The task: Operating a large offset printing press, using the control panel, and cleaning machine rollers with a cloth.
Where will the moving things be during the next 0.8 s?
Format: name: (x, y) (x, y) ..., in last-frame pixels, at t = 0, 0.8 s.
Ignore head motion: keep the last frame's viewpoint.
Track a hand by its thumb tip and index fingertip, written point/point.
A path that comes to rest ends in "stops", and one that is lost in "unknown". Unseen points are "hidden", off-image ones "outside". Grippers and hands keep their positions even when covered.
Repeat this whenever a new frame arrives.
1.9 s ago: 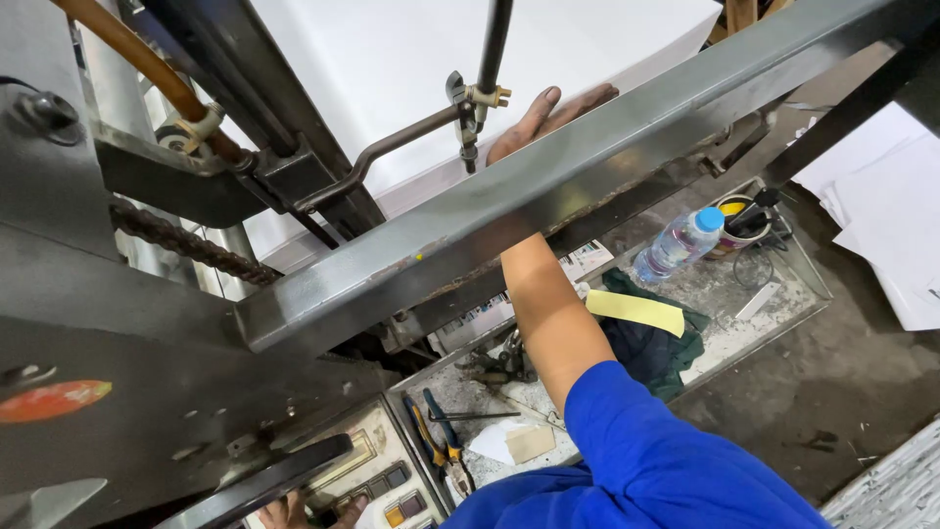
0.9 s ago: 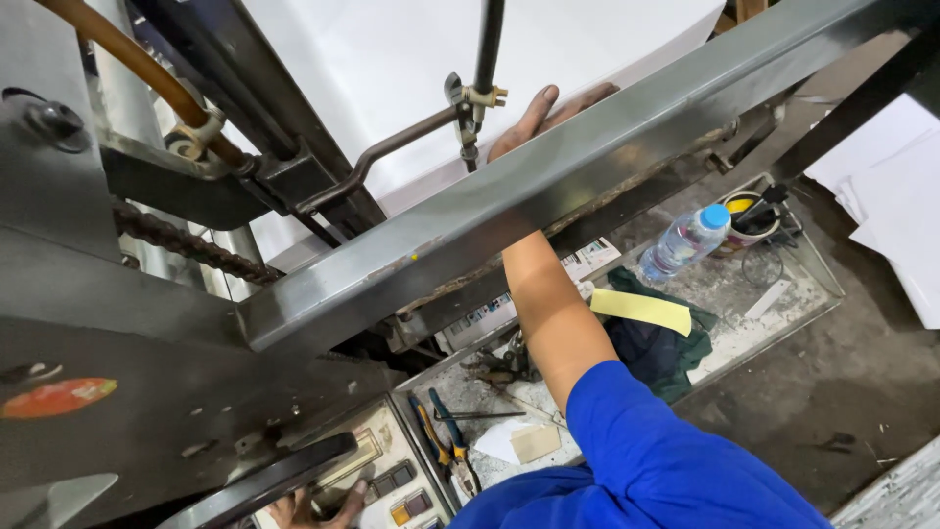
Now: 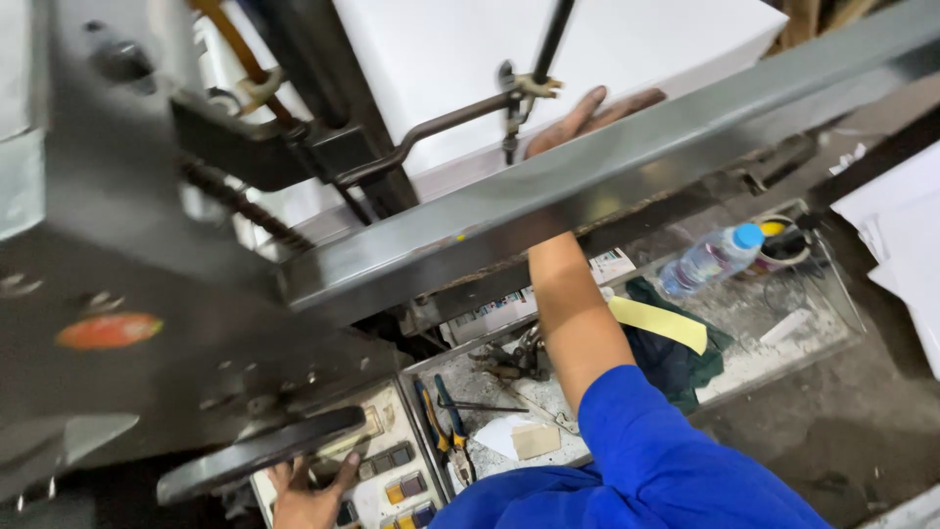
left hand: (355, 461)/(315, 440) (286, 506)/(233, 517)
right hand: (595, 105)/(655, 88) (541, 245)/(557, 211)

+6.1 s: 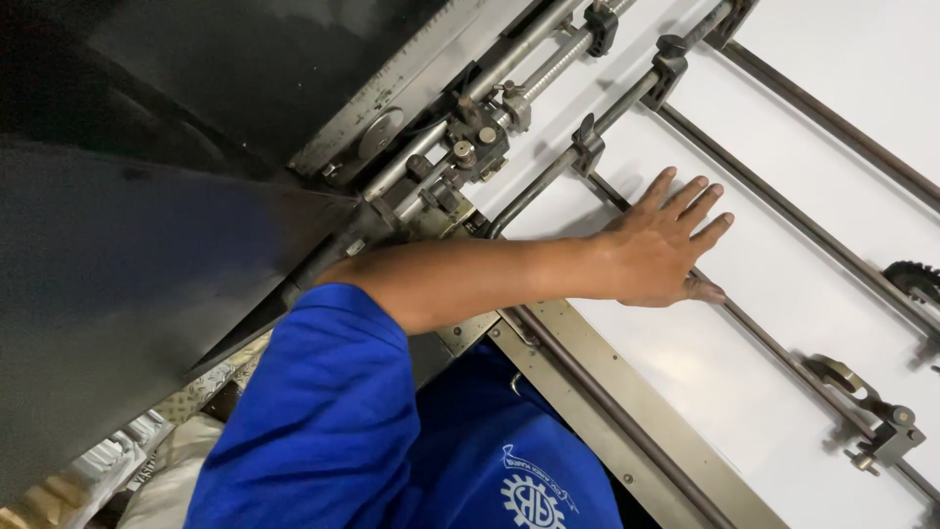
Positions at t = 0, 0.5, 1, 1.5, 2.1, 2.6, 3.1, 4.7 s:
left hand: (723, 295)/(726, 212) (725, 286)/(718, 202) (695, 278)/(687, 243) (713, 337)/(729, 298) (585, 407)/(610, 377) (465, 309)/(460, 262) (446, 255)/(447, 223) (430, 292)/(423, 254)

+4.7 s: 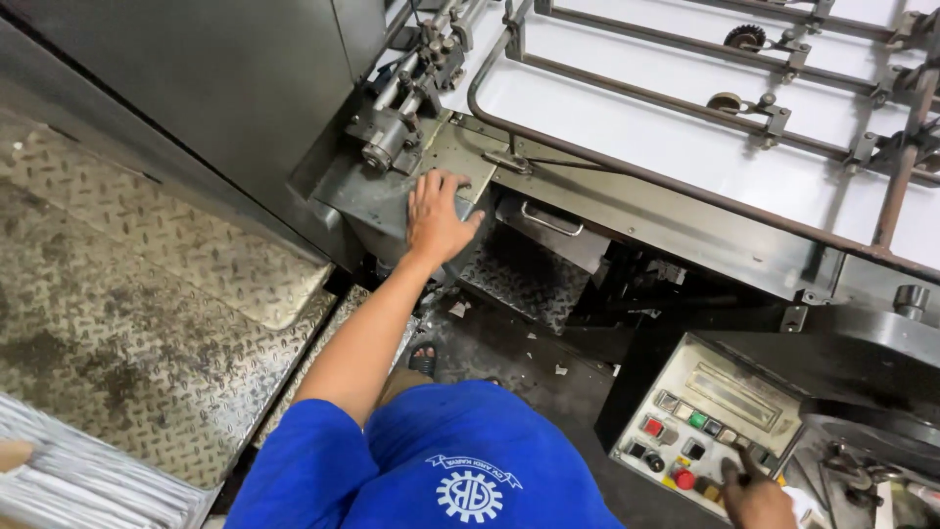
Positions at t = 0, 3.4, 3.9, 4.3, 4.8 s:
left hand: (479, 215)/(465, 180) (481, 223)/(467, 171) (481, 217)/(468, 167) (496, 214)/(485, 166) (492, 232)/(479, 186)

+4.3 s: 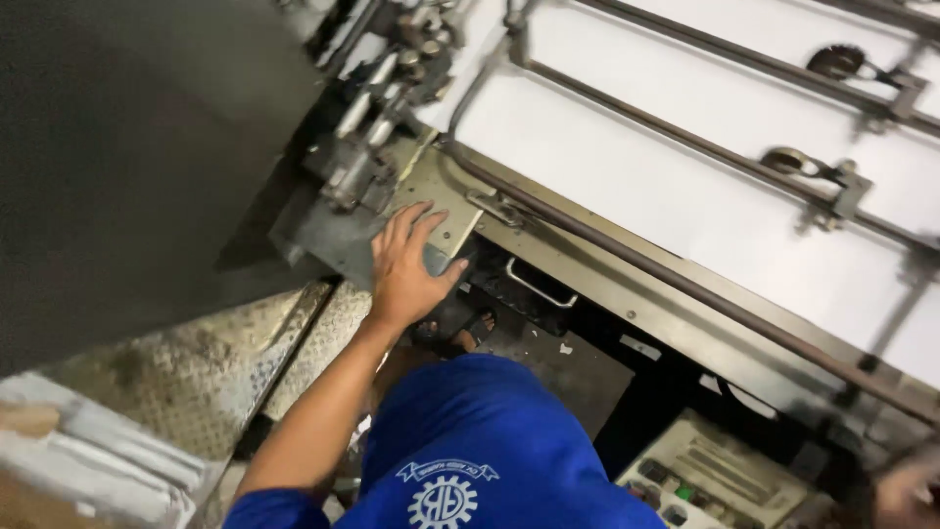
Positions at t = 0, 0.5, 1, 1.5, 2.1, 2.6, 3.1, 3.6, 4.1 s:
left hand: (459, 265)/(442, 214) (458, 280)/(439, 232) (435, 277)/(408, 237) unknown

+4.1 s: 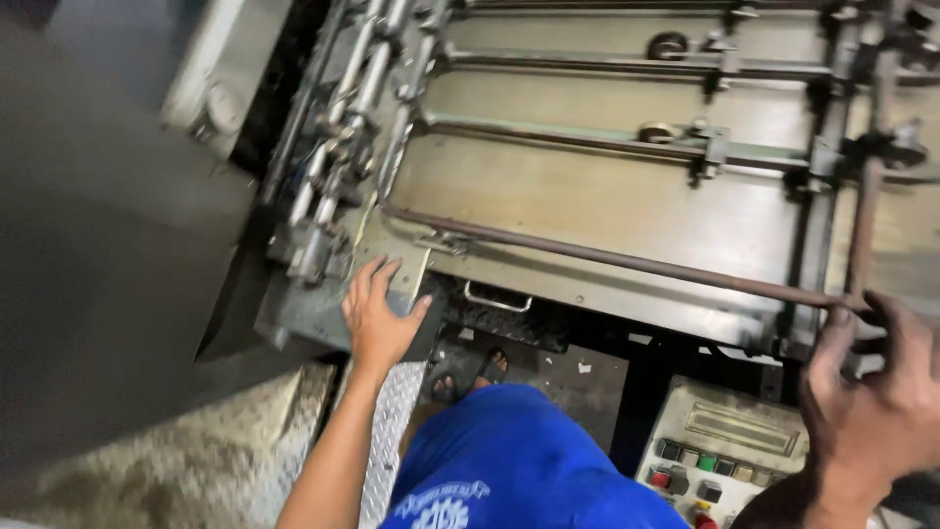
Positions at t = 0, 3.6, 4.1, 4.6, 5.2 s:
dark navy cloth: hidden outside outside (897, 36) outside
right hand: (848, 345)/(860, 326) outside unknown

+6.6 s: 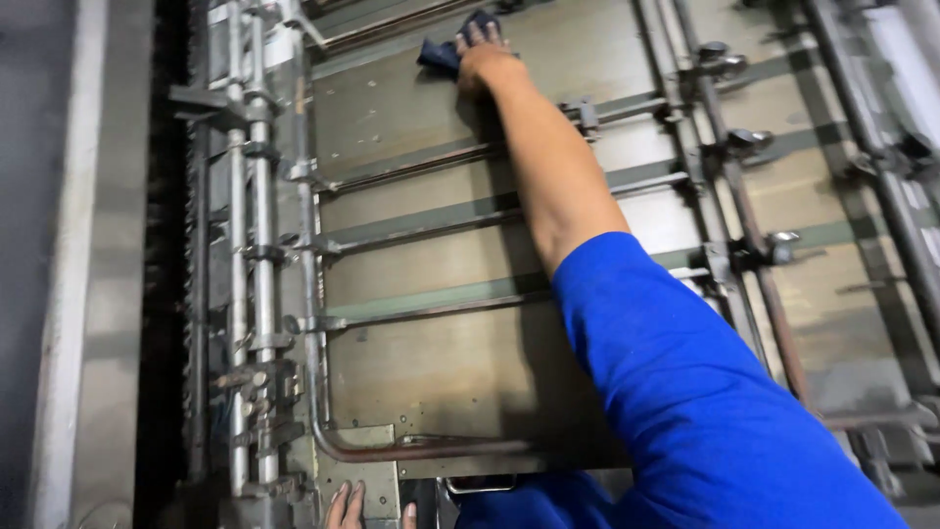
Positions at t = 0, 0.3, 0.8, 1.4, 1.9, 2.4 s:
dark navy cloth: (455, 47) (406, 74) (418, 151) (435, 251) (681, 225) outside
left hand: (405, 501)/(355, 486) (417, 472)/(368, 447) (434, 434)/(393, 400) (436, 410)/(391, 384) (452, 389)/(411, 361) (463, 366)/(430, 343)
right hand: (464, 82)/(460, 30) (428, 110)/(403, 62) (479, 141)/(470, 130) (479, 233)/(467, 227) (751, 238)/(746, 223) outside

